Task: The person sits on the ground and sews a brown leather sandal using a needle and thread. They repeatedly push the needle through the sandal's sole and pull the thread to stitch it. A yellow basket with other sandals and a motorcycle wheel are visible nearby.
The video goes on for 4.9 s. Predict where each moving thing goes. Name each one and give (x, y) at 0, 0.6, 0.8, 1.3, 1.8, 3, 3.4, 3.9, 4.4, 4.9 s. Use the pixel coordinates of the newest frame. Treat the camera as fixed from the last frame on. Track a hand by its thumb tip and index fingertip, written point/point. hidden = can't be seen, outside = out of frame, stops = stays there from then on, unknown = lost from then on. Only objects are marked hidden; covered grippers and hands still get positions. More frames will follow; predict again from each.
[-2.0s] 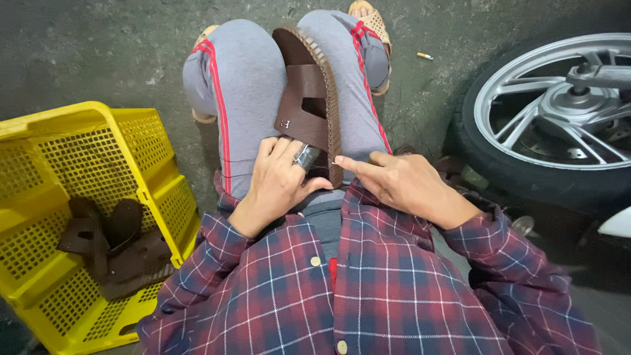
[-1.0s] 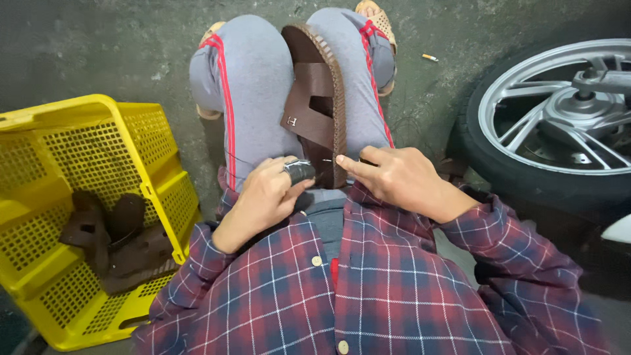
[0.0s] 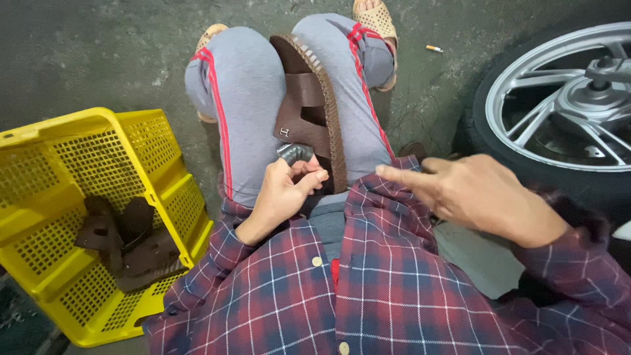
wooden-handled sewing awl: (348, 175) (369, 184) (357, 199) (346, 181) hidden (360, 189) (361, 180) (363, 168) (365, 155) (363, 157)
left hand: (322, 174)/(315, 172) (324, 187)/(325, 191) (334, 181)/(332, 192) (319, 175)/(322, 182) (300, 169)/(310, 175) (335, 195)/(333, 193) (316, 189)/(320, 190) (323, 181)/(302, 190) (292, 221)/(297, 222) (307, 53)/(312, 77)
right hand: (414, 193)/(377, 169) (348, 185)/(345, 179) (339, 200)/(336, 197) (355, 193)/(353, 181) (505, 91)/(483, 92) (351, 198)/(354, 196) (387, 168)/(375, 171) (353, 173)/(352, 144) (348, 175)/(346, 172) (342, 174)/(344, 176)

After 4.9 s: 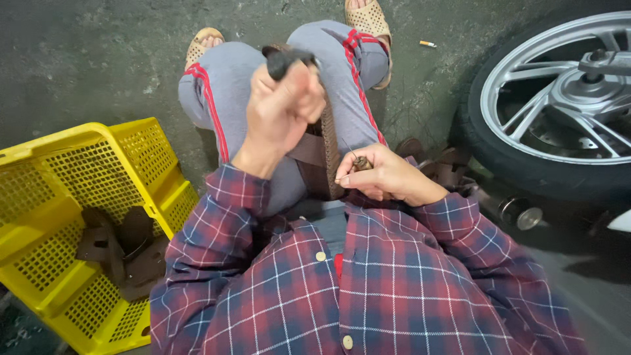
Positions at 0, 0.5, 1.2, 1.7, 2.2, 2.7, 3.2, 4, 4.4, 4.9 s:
brown leather sandal: (319, 133) (319, 133) (305, 136) (307, 127) (304, 122) (309, 131) (310, 145) (315, 129) (311, 133) (315, 135)
wooden-handled sewing awl: (361, 165) (375, 174) (336, 178) (336, 175) (334, 170) (332, 176) (331, 183) (357, 187) (371, 190) (366, 198)
left hand: (303, 72)/(308, 94) (325, 211)/(334, 193) (310, 196)/(306, 179) (328, 192)/(310, 170) (333, 188)/(317, 165) (324, 190)/(311, 176) (315, 199)/(320, 197) (326, 184)/(312, 180) (317, 183)/(317, 178) (317, 185)/(319, 182)
right hand: (340, 182)/(343, 183) (353, 191)/(349, 184) (359, 190)/(336, 176) (364, 189)/(336, 174) (364, 179)/(339, 171) (355, 184)/(340, 177) (361, 194)/(339, 182) (421, 204)/(378, 182) (392, 201)/(376, 191) (381, 201)/(372, 192)

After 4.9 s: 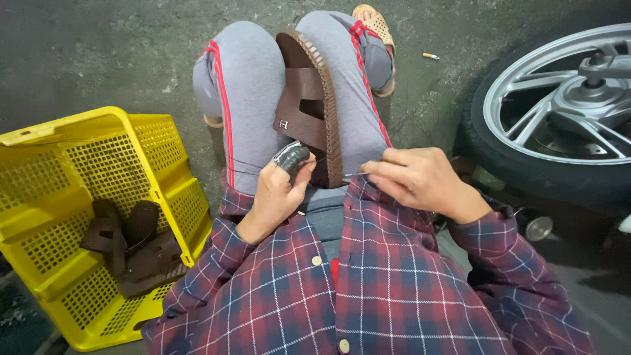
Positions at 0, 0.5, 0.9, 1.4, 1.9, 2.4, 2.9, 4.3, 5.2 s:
brown leather sandal: (310, 106) (310, 108) (310, 109) (309, 108) (305, 103) (305, 111) (296, 119) (292, 115) (285, 124)
wooden-handled sewing awl: (359, 175) (349, 182) (361, 171) hidden hidden hidden (336, 141) (336, 135) (327, 137)
left hand: (312, 163)/(314, 159) (311, 163)/(315, 159) (314, 164)/(317, 159) (319, 167)/(321, 159) (331, 170)/(321, 158) (322, 158)/(312, 173) (293, 156)/(288, 177) (308, 159)/(281, 138) (273, 146)/(272, 135)
right hand: (374, 177)/(366, 170) (363, 181)/(353, 178) (373, 175)/(372, 170) (393, 208)/(389, 211) (542, 169)/(539, 157) (334, 160)/(337, 148) (310, 155)/(322, 139) (313, 149)/(314, 124) (302, 155)/(304, 127)

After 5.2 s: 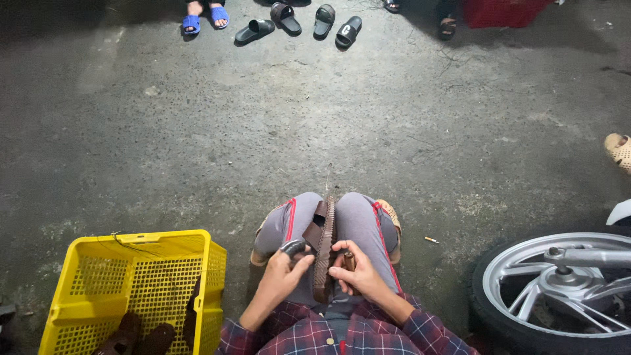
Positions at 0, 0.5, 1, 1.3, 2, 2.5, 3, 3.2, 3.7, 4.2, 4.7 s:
brown leather sandal: (321, 247) (322, 247) (323, 247) (323, 248) (323, 249) (321, 247) (323, 242) (325, 243) (331, 238) (325, 238) (322, 241)
wooden-handled sewing awl: (349, 260) (349, 260) (349, 261) (350, 261) (351, 262) (348, 264) (348, 265) (353, 269) (352, 275) (345, 268) (335, 267)
left hand: (311, 259)/(311, 253) (313, 266)/(310, 266) (316, 266)/(294, 280) (320, 267)/(297, 280) (299, 272)/(279, 283) (340, 292)/(308, 272) (341, 293)/(306, 295) (334, 295)/(306, 292) (322, 271)/(320, 264) (335, 289)/(308, 290) (328, 290)/(309, 285)
right hand: (329, 271)/(333, 252) (329, 271)/(333, 252) (330, 271)/(334, 251) (331, 271)/(333, 252) (331, 272)/(335, 253) (330, 274)/(334, 256) (331, 280)/(333, 257) (343, 277)/(339, 250) (342, 285)/(339, 256) (332, 280)/(334, 245) (343, 279)/(331, 258)

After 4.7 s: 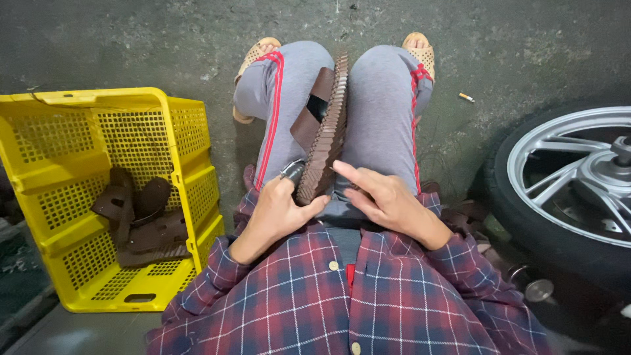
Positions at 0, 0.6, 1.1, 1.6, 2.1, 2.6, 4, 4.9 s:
brown leather sandal: (324, 130) (323, 130) (324, 129) (323, 126) (320, 125) (321, 124) (323, 145) (326, 139)
wooden-handled sewing awl: (339, 172) (322, 171) (321, 170) hidden hidden hidden (321, 185) (336, 190)
left hand: (328, 199)/(303, 189) (315, 200)/(291, 196) (322, 192)/(296, 196) (325, 188)/(298, 195) (323, 184)/(295, 194) (326, 184)/(299, 191) (301, 190)/(299, 184) (306, 190)/(305, 183)
right hand: (348, 191)/(334, 164) (344, 188)/(323, 167) (349, 186)/(326, 173) (339, 182)/(322, 172) (330, 179)/(316, 167) (322, 177)/(312, 166) (338, 197)/(329, 190) (376, 201)/(346, 189)

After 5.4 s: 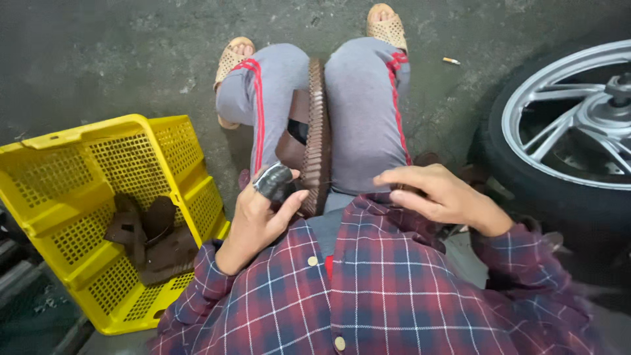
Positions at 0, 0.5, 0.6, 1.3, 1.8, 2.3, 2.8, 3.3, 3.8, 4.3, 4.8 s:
wooden-handled sewing awl: (402, 187) (395, 189) (393, 189) hidden hidden (351, 187) (368, 186) (334, 189) (308, 182) (309, 185) hidden
left hand: (304, 192)/(298, 175) (311, 190)/(301, 174) (319, 191)/(312, 175) (328, 188)/(330, 159) (316, 202)/(292, 167) (241, 176)/(230, 192) (322, 212)/(289, 186) (303, 203)/(286, 215) (305, 203)/(292, 212) (309, 218)/(286, 219) (316, 224)/(281, 222)
right hand: (392, 195)/(372, 179) (392, 196)/(382, 184) (390, 196)/(379, 185) (372, 182)/(360, 169) (581, 179)/(599, 151) (340, 196)/(334, 179) (359, 193)/(346, 166) (337, 200)/(321, 179) (332, 196)/(309, 179) (343, 192)/(313, 185) (332, 192)/(310, 187)

